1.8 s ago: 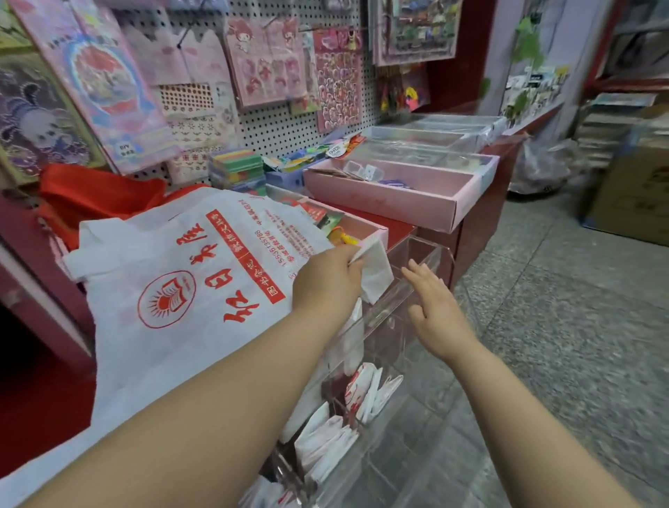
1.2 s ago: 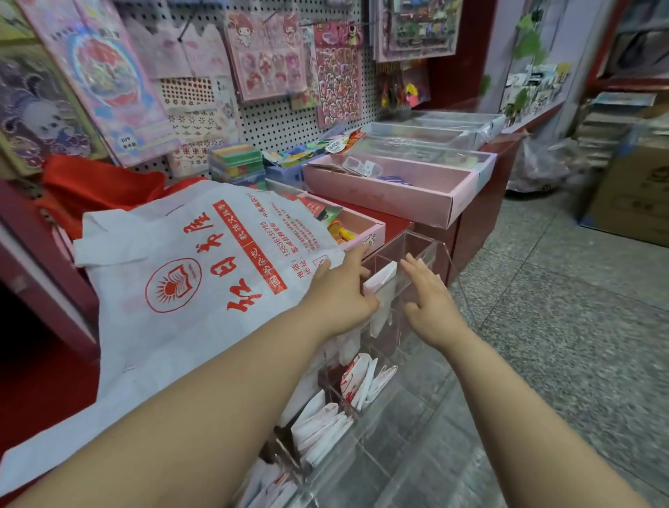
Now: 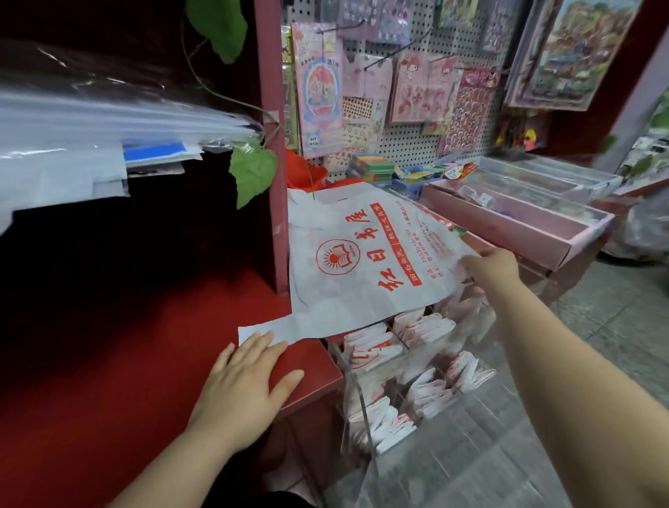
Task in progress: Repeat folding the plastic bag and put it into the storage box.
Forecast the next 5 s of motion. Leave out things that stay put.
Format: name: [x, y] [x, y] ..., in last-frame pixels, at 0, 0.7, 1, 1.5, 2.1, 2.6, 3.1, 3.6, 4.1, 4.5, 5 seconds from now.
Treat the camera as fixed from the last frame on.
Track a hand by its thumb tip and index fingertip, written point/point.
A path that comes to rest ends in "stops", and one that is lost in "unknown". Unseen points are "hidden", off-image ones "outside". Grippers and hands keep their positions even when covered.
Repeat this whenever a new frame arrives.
white plastic bag with red print: [368, 255] [226, 410] [191, 460] outside outside outside outside outside outside [24, 505] [56, 480]
left hand: [301, 389]/[292, 321] [62, 399]/[58, 376] [133, 433]/[149, 379] [58, 492]/[82, 460] [41, 493]/[4, 437] outside outside outside outside outside outside
right hand: [459, 267]/[456, 263] [276, 470]/[270, 492] outside [286, 413]/[291, 424] [247, 405]/[242, 425] [229, 467]/[230, 480] [230, 453]/[214, 472] outside/[162, 460] [215, 401]/[194, 377] [173, 381]/[168, 401] [183, 330]/[202, 369]

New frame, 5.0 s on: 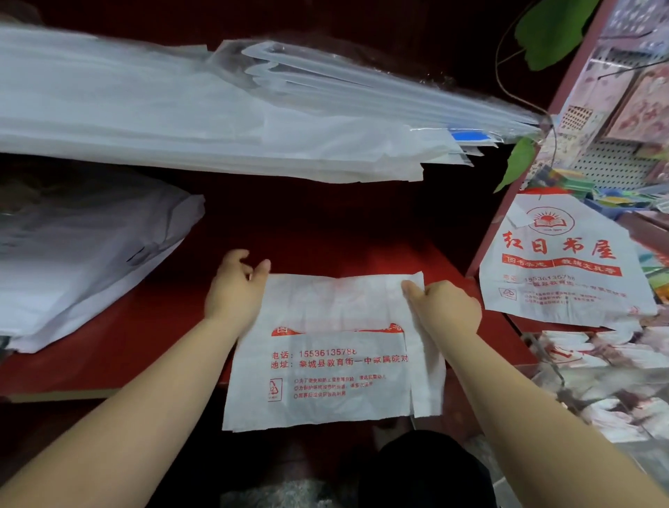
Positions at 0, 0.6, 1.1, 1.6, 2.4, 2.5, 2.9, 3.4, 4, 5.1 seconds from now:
white plastic bag with red print: [337, 346] [344, 356] [339, 348] [350, 348] [338, 342] [340, 349] [348, 334] [341, 330] [347, 329] [328, 330]
left hand: [263, 257]/[248, 251] [294, 297]/[291, 268] [294, 296]/[290, 268] [295, 296]/[291, 269] [270, 408]/[277, 341] [270, 393]/[273, 348] [252, 341]/[251, 364] [251, 309]/[245, 310] [277, 327]/[295, 288] [273, 364]/[286, 327]
right hand: [413, 278]/[429, 311] [294, 304]/[302, 273] [353, 289]/[365, 271] [431, 308]/[426, 288] [423, 400]/[405, 332] [430, 400]/[412, 351] [439, 351]/[445, 374] [423, 327]/[429, 346] [412, 318]/[417, 281] [392, 319]/[380, 301]

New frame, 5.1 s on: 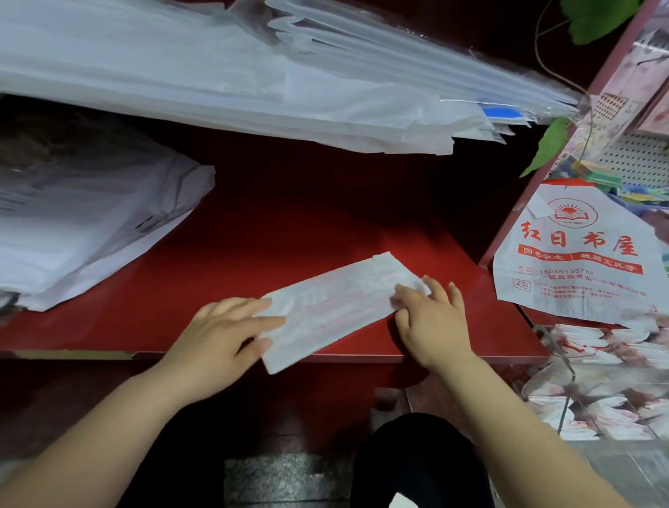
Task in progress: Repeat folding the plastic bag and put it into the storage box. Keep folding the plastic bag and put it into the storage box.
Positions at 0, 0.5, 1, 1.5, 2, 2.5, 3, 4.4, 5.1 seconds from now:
white plastic bag with red print: [337, 309] [341, 311] [347, 326] [335, 309] [326, 309] [323, 312] [331, 311] [345, 321] [358, 353]
left hand: [281, 339]/[294, 304] [290, 354]/[312, 343] [336, 374]/[348, 350] [320, 337]/[299, 291] [333, 379]/[329, 305] [289, 360]/[319, 343] [310, 324]/[304, 323] [318, 309]/[302, 273] [333, 373]/[347, 341]
right hand: [404, 302]/[390, 284] [391, 352]/[365, 307] [389, 366]/[374, 340] [354, 319]/[386, 341] [350, 320]/[353, 297] [340, 374]/[334, 326] [360, 323]/[358, 327] [365, 329]/[377, 297] [391, 359]/[378, 351]

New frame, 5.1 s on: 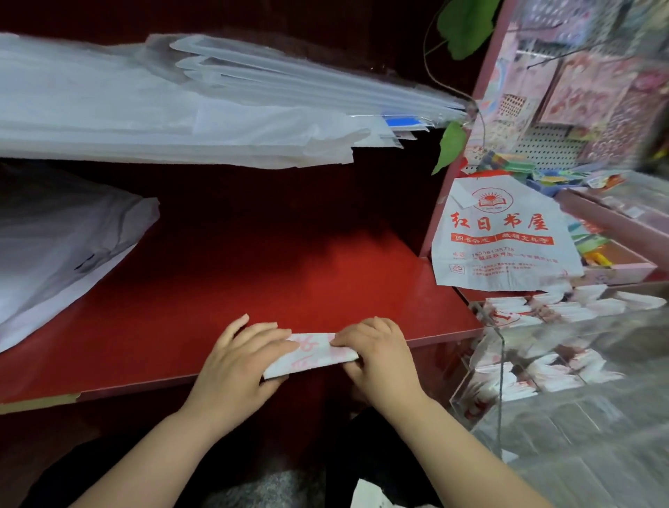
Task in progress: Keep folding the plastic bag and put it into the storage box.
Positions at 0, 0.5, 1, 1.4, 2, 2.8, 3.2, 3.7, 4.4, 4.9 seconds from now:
white plastic bag with red print: [311, 353] [441, 332] [591, 278] [631, 254] [648, 285] [639, 302] [634, 296] stops
left hand: [289, 376]/[301, 343] [426, 330]/[442, 323] [580, 264]/[593, 263] [623, 242]/[619, 242] [651, 274]/[649, 274] [649, 301]/[650, 271] [525, 299]/[521, 307] [471, 301]/[437, 272] [469, 307]/[433, 272] [463, 302]/[430, 267]
right hand: [343, 353]/[333, 348] [462, 344]/[469, 326] [623, 298]/[620, 304] [658, 315]/[639, 299] [655, 312]/[654, 289] [654, 314]/[666, 281] [645, 298]/[657, 277] [567, 259]/[586, 260] [550, 258]/[574, 259] [562, 256]/[566, 257]

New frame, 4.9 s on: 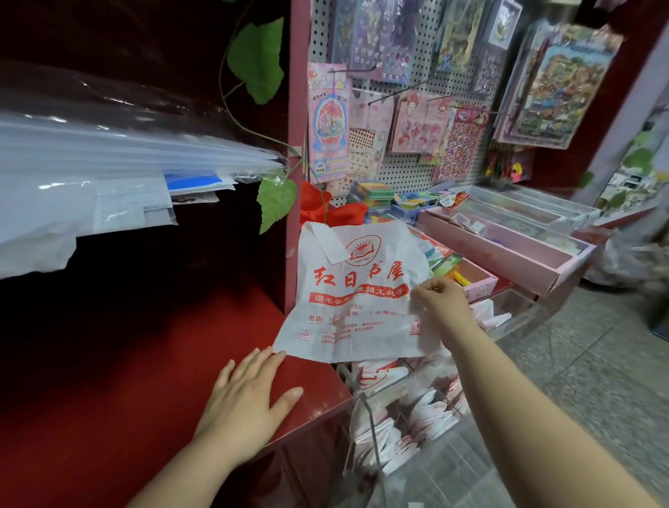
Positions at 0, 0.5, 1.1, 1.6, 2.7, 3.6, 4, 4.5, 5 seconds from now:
white plastic bag with red print: [359, 290] [357, 372] [198, 483] outside outside [47, 506] [49, 503] [100, 475] [115, 461]
left hand: [312, 386]/[287, 332] [327, 462]/[316, 383] [96, 459]/[63, 415] [26, 507]/[16, 504] outside outside outside outside outside
right hand: [415, 292]/[417, 296] [413, 339]/[408, 340] [272, 425]/[262, 419] [231, 426]/[220, 419] outside/[155, 428] [158, 450]/[180, 403] [185, 386]/[217, 434] [204, 343]/[216, 387] [198, 342]/[220, 331]

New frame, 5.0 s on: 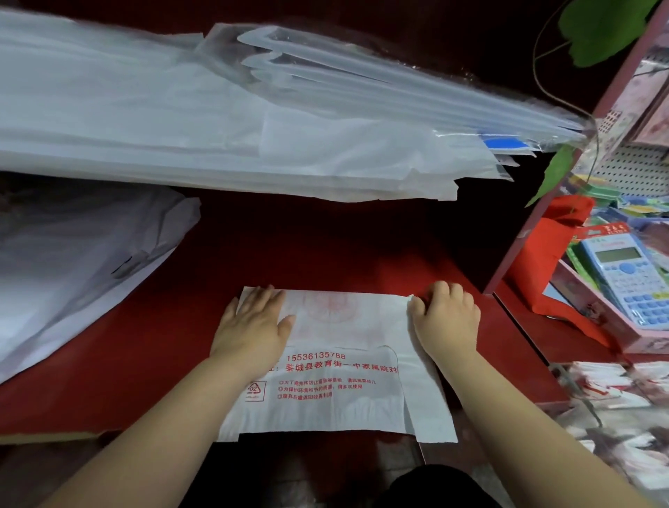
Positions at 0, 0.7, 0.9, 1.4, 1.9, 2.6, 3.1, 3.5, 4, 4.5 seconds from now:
white plastic bag with red print: [337, 361] [342, 363] [344, 364] [346, 370] [355, 389] [355, 358] [348, 364] [341, 363] [344, 363] [326, 376]
left hand: [287, 305]/[281, 275] [293, 311]/[284, 281] [293, 313]/[285, 281] outside/[293, 361] [248, 439]/[268, 426] [251, 328]/[253, 362] [245, 346]/[275, 292] [286, 354]/[294, 315] [281, 350]/[295, 311] outside/[280, 362]
right hand: [418, 293]/[431, 289] [379, 304]/[401, 281] [423, 298]/[423, 279] [465, 445]/[426, 363] [478, 420]/[447, 418] [448, 347]/[458, 377] [426, 355]/[443, 369] [349, 345]/[356, 301] [403, 354]/[412, 320] [396, 339]/[389, 326]

